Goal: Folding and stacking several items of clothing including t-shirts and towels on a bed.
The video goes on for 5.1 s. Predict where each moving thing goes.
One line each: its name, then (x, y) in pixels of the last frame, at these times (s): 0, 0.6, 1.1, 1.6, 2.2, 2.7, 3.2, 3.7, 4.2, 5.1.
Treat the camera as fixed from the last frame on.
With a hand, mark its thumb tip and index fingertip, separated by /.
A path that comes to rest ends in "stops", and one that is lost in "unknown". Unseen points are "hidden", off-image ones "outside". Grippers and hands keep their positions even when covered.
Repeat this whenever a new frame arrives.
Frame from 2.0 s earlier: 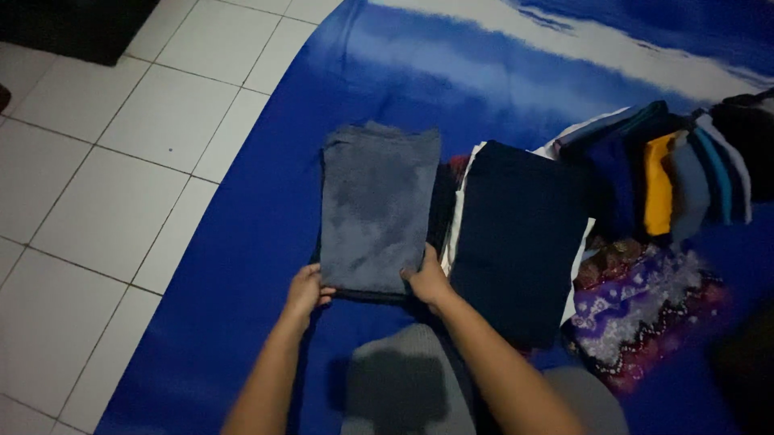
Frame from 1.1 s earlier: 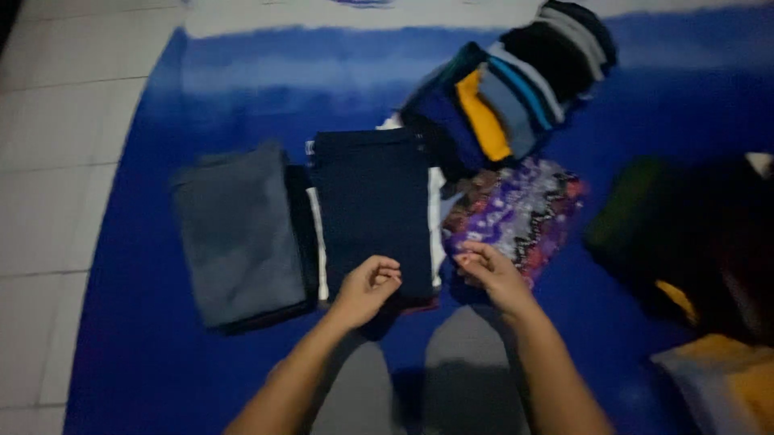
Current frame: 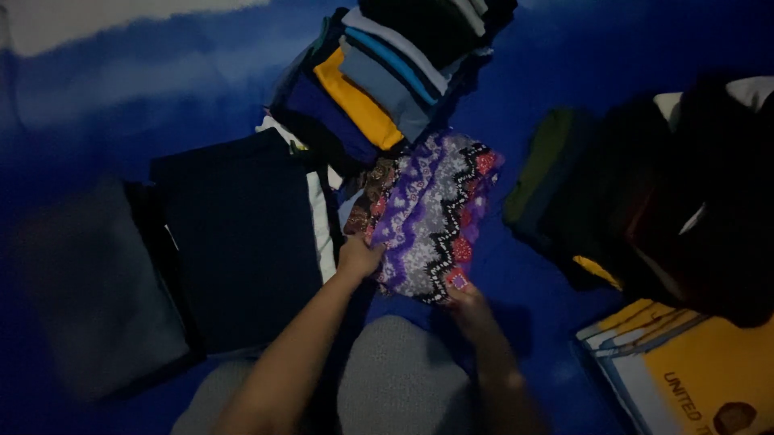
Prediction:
purple zigzag patterned cloth: (433, 217) (432, 229) (410, 320) (217, 252) (243, 259) (245, 253) (216, 251) stops
brown batik cloth: (373, 197) (373, 197) (373, 197) (373, 197) (373, 197) (373, 197) (373, 197) (417, 217) (410, 223) (433, 243)
left hand: (384, 248)/(366, 239) (398, 268)/(403, 255) (344, 327)/(373, 289) (92, 289)/(120, 251) (253, 335)/(243, 305) (250, 337)/(221, 312) (314, 297)/(300, 277) (382, 251)/(361, 216) (373, 224)/(343, 205) (404, 245)/(416, 247)
right hand: (447, 283)/(441, 277) (478, 298)/(463, 278) (473, 298)/(462, 273) (325, 205)/(327, 196) (317, 305)/(313, 284) (340, 290)/(338, 283) (431, 270)/(429, 263) (453, 271)/(458, 266) (436, 262)/(433, 265) (492, 263)/(483, 267)

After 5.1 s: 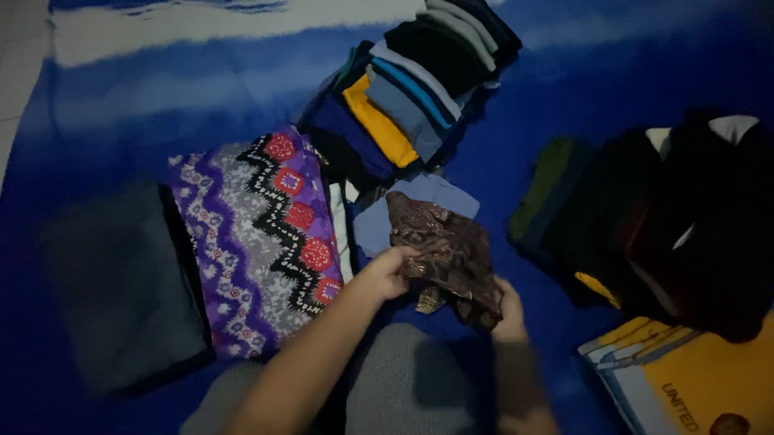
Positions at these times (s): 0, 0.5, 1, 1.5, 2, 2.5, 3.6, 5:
brown batik cloth: (445, 254) (441, 239) (419, 303) (408, 305) (348, 366) (331, 338) (296, 265) (282, 264)
light blue folded garment: (405, 208) (405, 208) (405, 208) (405, 208) (405, 208) (405, 208) (405, 208) (427, 240)
left hand: (419, 252)/(431, 255) (445, 246)/(463, 243) (405, 346)/(409, 331) (317, 395)/(328, 368) (170, 412)/(281, 379) (211, 390)/(259, 354) (236, 299)/(203, 282) (297, 286)/(265, 253)
right hand: (500, 275)/(492, 280) (489, 319)/(443, 324) (454, 310)/(436, 302) (438, 335)/(427, 334) (398, 366)/(381, 394) (384, 324)/(364, 337) (344, 267)/(365, 230) (442, 272)/(445, 276)

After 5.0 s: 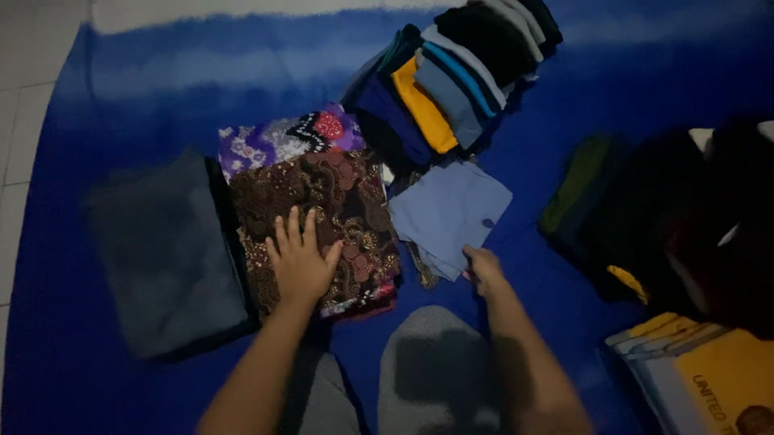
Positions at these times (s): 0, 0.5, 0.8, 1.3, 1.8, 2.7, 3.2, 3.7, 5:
light blue folded garment: (450, 215) (450, 217) (472, 220) (444, 248) (328, 243) (308, 223) stops
dark grey-black batik garment: (423, 268) (423, 268) (423, 268) (423, 268) (423, 268) (423, 268) (423, 268) (454, 215) (454, 214)
left hand: (338, 243)/(310, 210) (337, 242)/(308, 210) (337, 240)/(308, 208) (347, 233)/(394, 235) (301, 254)/(298, 243) (318, 241)/(298, 212) (348, 248)/(296, 211) stops
right hand: (464, 246)/(465, 251) (466, 241)/(465, 234) (508, 239)/(497, 224) (497, 274)/(478, 242) (376, 254)/(384, 219) (333, 225)/(338, 193) (392, 237)/(393, 228) (460, 228)/(458, 235) (459, 230)/(476, 239)

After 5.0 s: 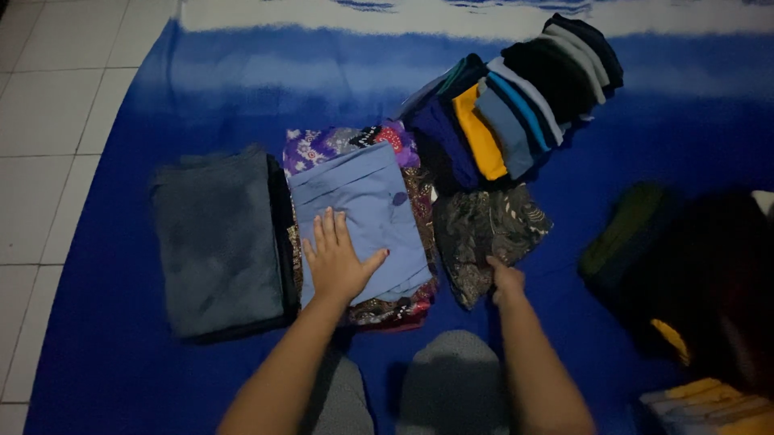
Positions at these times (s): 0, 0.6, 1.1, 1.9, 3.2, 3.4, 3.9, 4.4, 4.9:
dark grey-black batik garment: (487, 239) (503, 239) (524, 262) (590, 311) hidden hidden outside outside outside
left hand: (385, 254)/(338, 213) (385, 256)/(337, 216) (384, 254)/(337, 214) (401, 262)/(378, 223) outside outside outside/(308, 430) (345, 428)/(340, 407) outside/(287, 402)
right hand: (491, 256)/(507, 268) (523, 254)/(523, 233) (562, 288)/(555, 265) (668, 307)/(655, 310) outside outside outside (471, 395)/(477, 341) (456, 394)/(463, 349)

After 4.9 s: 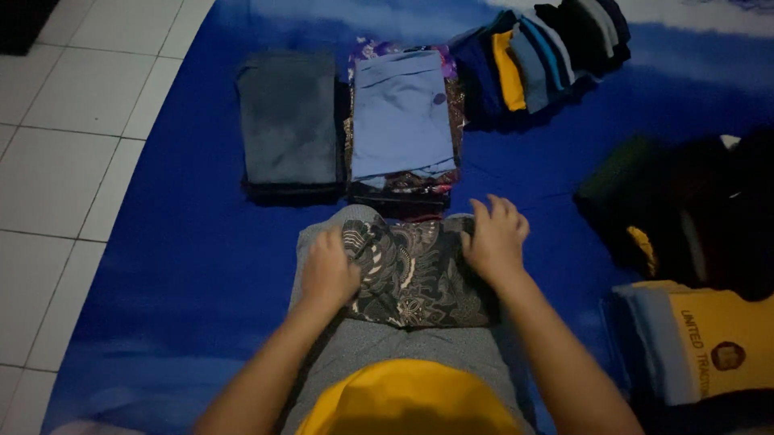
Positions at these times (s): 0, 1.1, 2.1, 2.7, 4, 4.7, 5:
dark grey-black batik garment: (417, 272) (419, 278) (427, 201) (400, 131) stops
left hand: (352, 266)/(336, 226) (399, 244)/(388, 225) (410, 183)/(412, 179) (366, 143)/(330, 118) (388, 148)/(361, 140) (389, 157)/(351, 148) (389, 158)/(351, 151)
right hand: (465, 236)/(475, 199) (461, 256)/(469, 227) (496, 197)/(487, 195) (434, 141)/(456, 119) (401, 126)/(411, 104) stops

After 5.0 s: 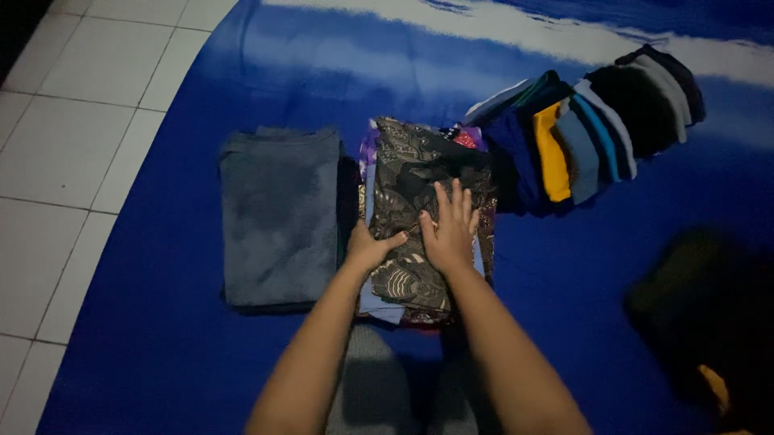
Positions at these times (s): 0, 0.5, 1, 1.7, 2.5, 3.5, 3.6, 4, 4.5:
purple zigzag patterned cloth: (369, 143) (369, 143) (369, 143) (440, 305) (464, 127) hidden hidden hidden hidden
brown batik cloth: (487, 224) (487, 224) (487, 224) (448, 290) (493, 191) (568, 135) (560, 143) (576, 142) (661, 221)
light blue folded garment: (381, 308) (381, 308) (381, 308) (386, 279) (363, 316) (378, 132) (374, 138) (376, 140) (370, 229)
dark grey-black batik garment: (423, 215) (423, 222) (419, 224) (422, 200) (416, 220) (456, 162) (450, 167) (457, 170) (479, 255)
left hand: (406, 236)/(360, 219) (399, 235)/(369, 238) (384, 244)/(379, 257) (378, 216)/(397, 227) (380, 216)/(392, 226) (391, 218)/(390, 197) (385, 199)/(387, 210) (387, 200)/(392, 211) (390, 255)/(414, 269)
right hand: (423, 213)/(437, 184) (468, 247)/(484, 227) (471, 270)/(465, 270) (510, 250)/(466, 235) (457, 228)/(444, 234) (513, 208)/(500, 215) (515, 210)/(501, 213) (519, 208)/(502, 219) (544, 279)/(526, 291)

